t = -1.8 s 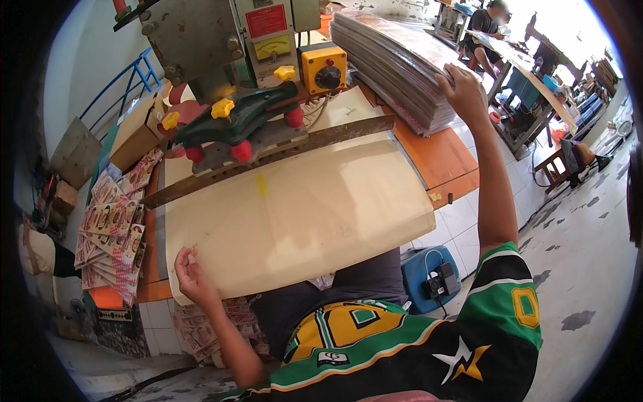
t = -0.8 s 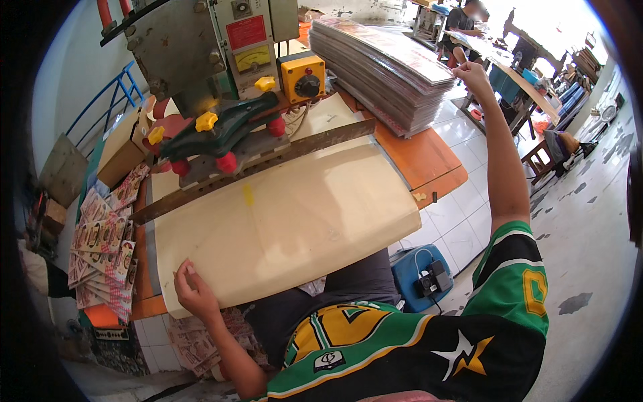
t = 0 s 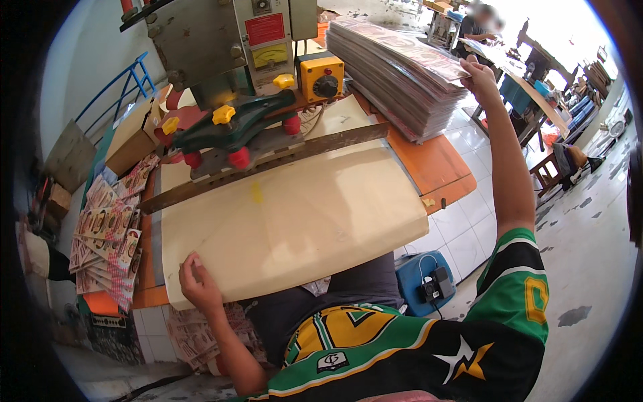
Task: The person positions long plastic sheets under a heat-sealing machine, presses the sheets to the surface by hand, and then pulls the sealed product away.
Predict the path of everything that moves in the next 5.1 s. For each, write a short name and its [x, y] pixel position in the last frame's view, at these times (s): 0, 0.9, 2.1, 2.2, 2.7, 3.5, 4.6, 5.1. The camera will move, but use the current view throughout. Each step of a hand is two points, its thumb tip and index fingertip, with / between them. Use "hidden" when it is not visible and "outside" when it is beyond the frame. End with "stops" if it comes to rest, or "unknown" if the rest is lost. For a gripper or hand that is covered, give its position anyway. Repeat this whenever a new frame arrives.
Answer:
long printed plastic packaging sheet: [404, 45] [451, 85] [282, 234] [286, 232] [286, 233] [297, 231] [280, 199] [276, 193]
left hand: [195, 262]/[195, 256] [196, 261]/[195, 255] [143, 274]/[147, 256] [142, 271]/[146, 249] [142, 257]/[148, 243] [157, 247]/[162, 249] [175, 234]/[174, 225] [174, 224]/[175, 220]
right hand: [464, 61]/[464, 64] [555, 173]/[561, 169] [411, 154]/[395, 162] [407, 154]/[389, 158] [402, 151]/[388, 162] [400, 161]/[393, 170] [377, 165]/[372, 159] [370, 160]/[365, 154]

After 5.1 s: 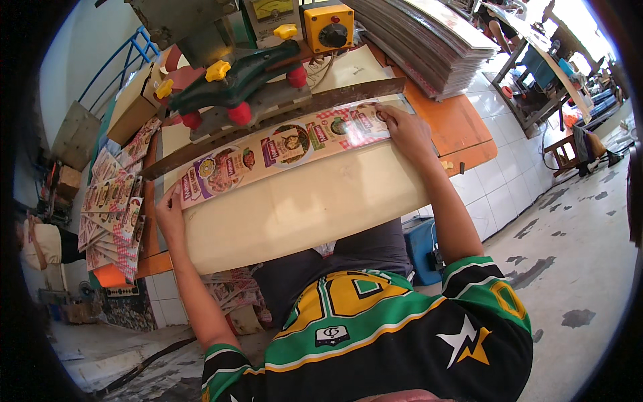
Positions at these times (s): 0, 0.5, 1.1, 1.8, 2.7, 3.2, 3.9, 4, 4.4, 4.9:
left hand: [176, 187]/[177, 183] [176, 189]/[176, 185] [179, 185]/[179, 182] [177, 187]/[177, 184] [176, 187]/[176, 184] [180, 204]/[179, 196] stops
right hand: [384, 114]/[380, 108] [383, 114]/[380, 110] [388, 114]/[383, 106] [383, 114]/[380, 108] [386, 115]/[382, 108] [391, 125]/[386, 117] stops

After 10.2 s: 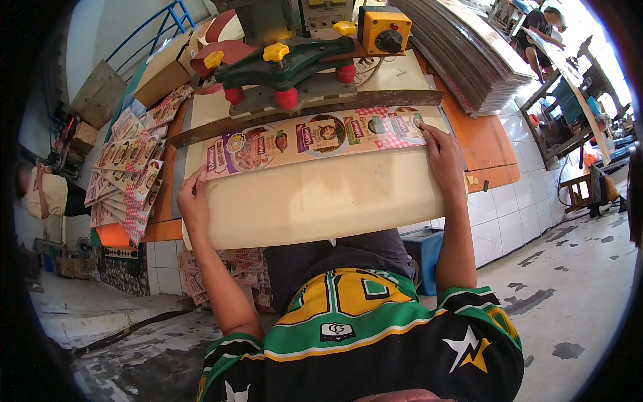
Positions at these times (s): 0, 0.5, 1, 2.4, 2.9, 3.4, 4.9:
long printed plastic packaging sheet: [314, 136] [315, 137] [315, 137] [314, 136] [313, 129] [305, 119] [313, 131]
left hand: [202, 174]/[202, 167] [205, 170]/[204, 162] [207, 153]/[208, 145] [205, 155]/[207, 145] [197, 152]/[195, 146] [197, 155]/[170, 140] [234, 167]/[228, 153]
right hand: [428, 133]/[424, 124] [425, 132]/[424, 123] [418, 120]/[416, 112] [420, 121]/[418, 113] [430, 114]/[430, 103] [433, 115]/[441, 95] [388, 156]/[398, 135]

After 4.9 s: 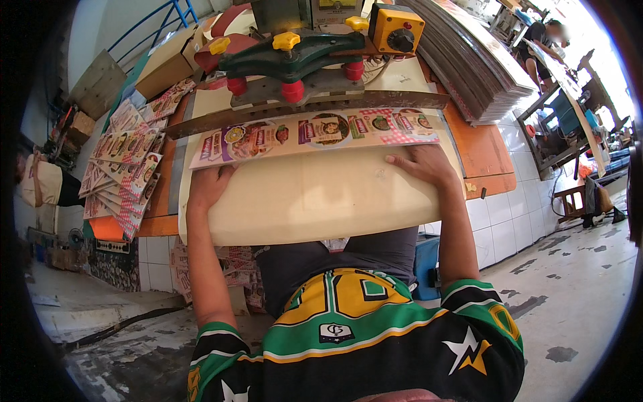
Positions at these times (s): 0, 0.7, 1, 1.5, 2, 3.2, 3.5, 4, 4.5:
left hand: [234, 164]/[228, 149] [236, 163]/[228, 149] [235, 162]/[228, 149] [235, 162]/[228, 148] [235, 163]/[228, 153] [211, 152]/[191, 142] [196, 157]/[194, 148] [170, 163]/[185, 158] [155, 170]/[174, 174]
right hand: [388, 160]/[398, 139] [388, 158]/[396, 130] [389, 158]/[399, 142] [392, 156]/[399, 129] [394, 153]/[402, 139] [426, 135]/[424, 118] [425, 135]/[427, 123] [448, 125]/[436, 125] [471, 123]/[450, 130]

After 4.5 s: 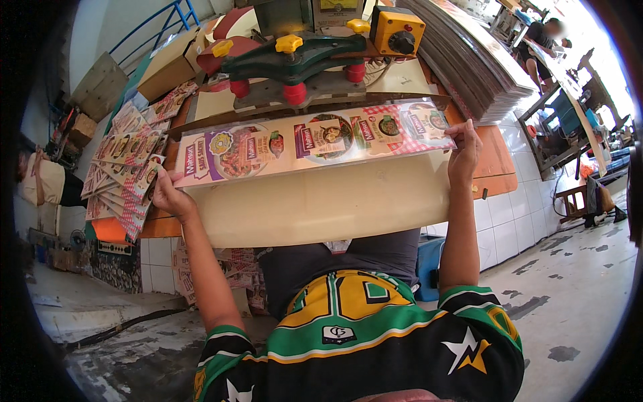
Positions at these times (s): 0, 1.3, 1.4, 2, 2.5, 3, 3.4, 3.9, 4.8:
long printed plastic packaging sheet: [315, 139] [313, 147] [313, 148] [311, 153] [312, 165] [312, 152] stops
left hand: [158, 171]/[177, 175] [170, 159]/[178, 161] [171, 158]/[179, 160] [167, 159]/[177, 157] [165, 159]/[178, 154] [165, 163]/[176, 160] stops
right hand: [471, 123]/[451, 131] [448, 126]/[433, 122] [446, 126]/[432, 124] [445, 126]/[428, 128] [444, 125]/[428, 125] [447, 125]/[430, 126] [447, 126]/[434, 126] [447, 124]/[431, 125] [441, 126]/[424, 126]

